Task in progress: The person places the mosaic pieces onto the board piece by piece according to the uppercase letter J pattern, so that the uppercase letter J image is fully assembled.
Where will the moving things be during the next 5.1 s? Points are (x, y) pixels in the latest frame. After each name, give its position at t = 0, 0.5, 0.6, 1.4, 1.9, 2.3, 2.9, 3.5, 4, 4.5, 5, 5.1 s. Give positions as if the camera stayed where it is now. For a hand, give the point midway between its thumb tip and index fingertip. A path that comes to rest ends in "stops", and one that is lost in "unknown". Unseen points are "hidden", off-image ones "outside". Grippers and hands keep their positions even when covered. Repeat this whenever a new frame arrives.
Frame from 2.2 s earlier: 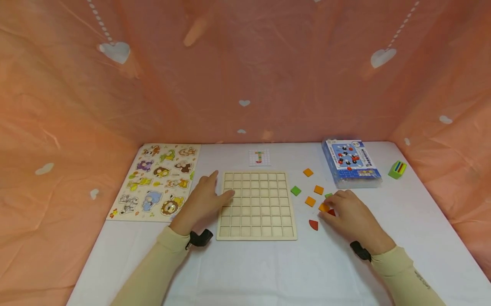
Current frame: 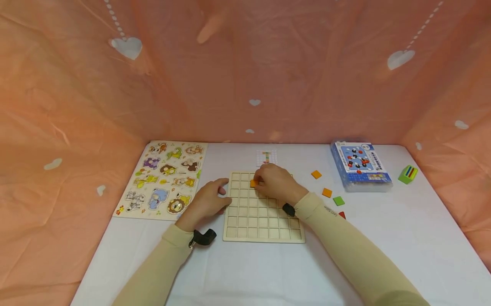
orange square tile: (327, 193) (327, 193) (327, 193) (327, 193) (327, 193) (326, 192) (314, 186) (273, 182) stops
right hand: (253, 185) (252, 186) (252, 185) (324, 194) (331, 195) (324, 196) (312, 189) (270, 184) stops

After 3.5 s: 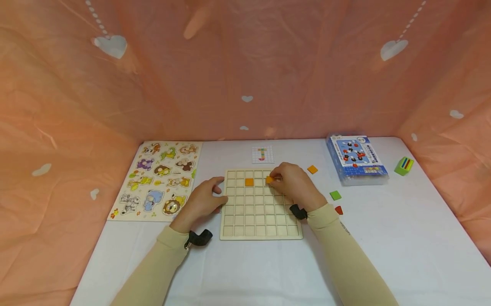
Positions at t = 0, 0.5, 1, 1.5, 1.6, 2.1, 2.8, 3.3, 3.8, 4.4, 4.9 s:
green square tile: (335, 196) (335, 196) (335, 196) (335, 196) (335, 196) (335, 196) (335, 196) (335, 194) (328, 192) (276, 179) (257, 182)
right hand: (267, 181) (264, 182) (265, 182) (264, 182) (264, 182) (265, 182) (332, 194) (333, 198) (327, 195) (274, 181) (255, 185)

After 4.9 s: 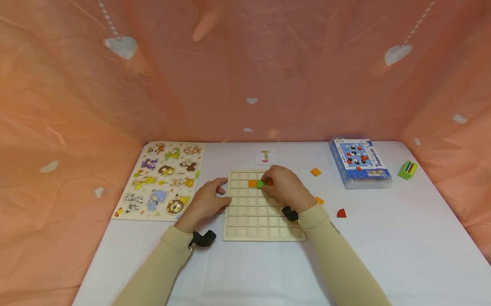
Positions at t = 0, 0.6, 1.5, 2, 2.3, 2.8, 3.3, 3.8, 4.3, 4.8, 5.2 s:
orange square tile: (315, 172) (315, 172) (315, 171) (315, 171) (316, 171) (310, 171) (272, 182) (261, 190) stops
right hand: (258, 186) (259, 184) (292, 171) (311, 172) (314, 173) (308, 173) (271, 183) (260, 191) stops

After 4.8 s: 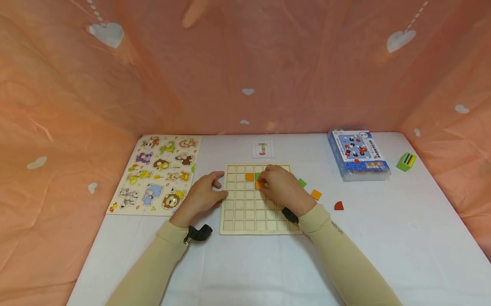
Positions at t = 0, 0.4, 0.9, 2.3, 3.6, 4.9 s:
green square tile: (302, 183) (302, 183) (302, 183) (302, 183) (266, 189) (259, 194)
right hand: (257, 186) (256, 186) (261, 184) (309, 189) (266, 191) (259, 195)

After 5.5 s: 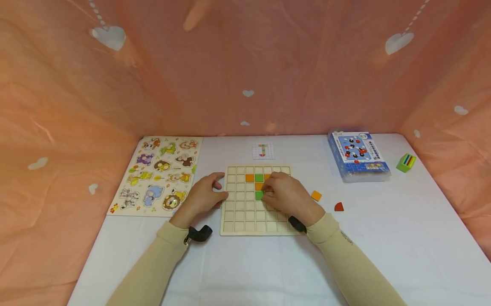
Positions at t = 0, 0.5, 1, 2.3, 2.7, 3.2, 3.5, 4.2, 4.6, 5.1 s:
orange square tile: (316, 196) (316, 195) (316, 195) (272, 193) (261, 201) stops
right hand: (262, 194) (289, 191) (317, 198) (272, 195) (260, 203) (259, 205) (260, 206) (260, 205) (262, 202) (295, 191)

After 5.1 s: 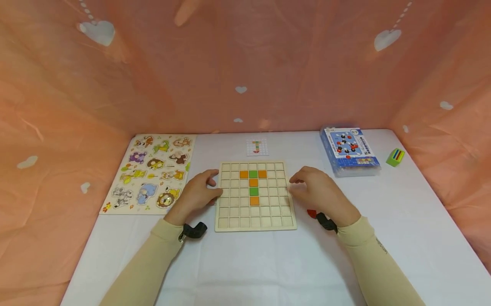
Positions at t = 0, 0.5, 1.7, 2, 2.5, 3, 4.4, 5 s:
red quarter-circle tile: (331, 201) (331, 201) (323, 196) (319, 194) (275, 196) (258, 205) (254, 210) (253, 210)
right hand: (289, 187) (322, 200) (319, 200) (313, 199) (270, 201) (253, 211) stops

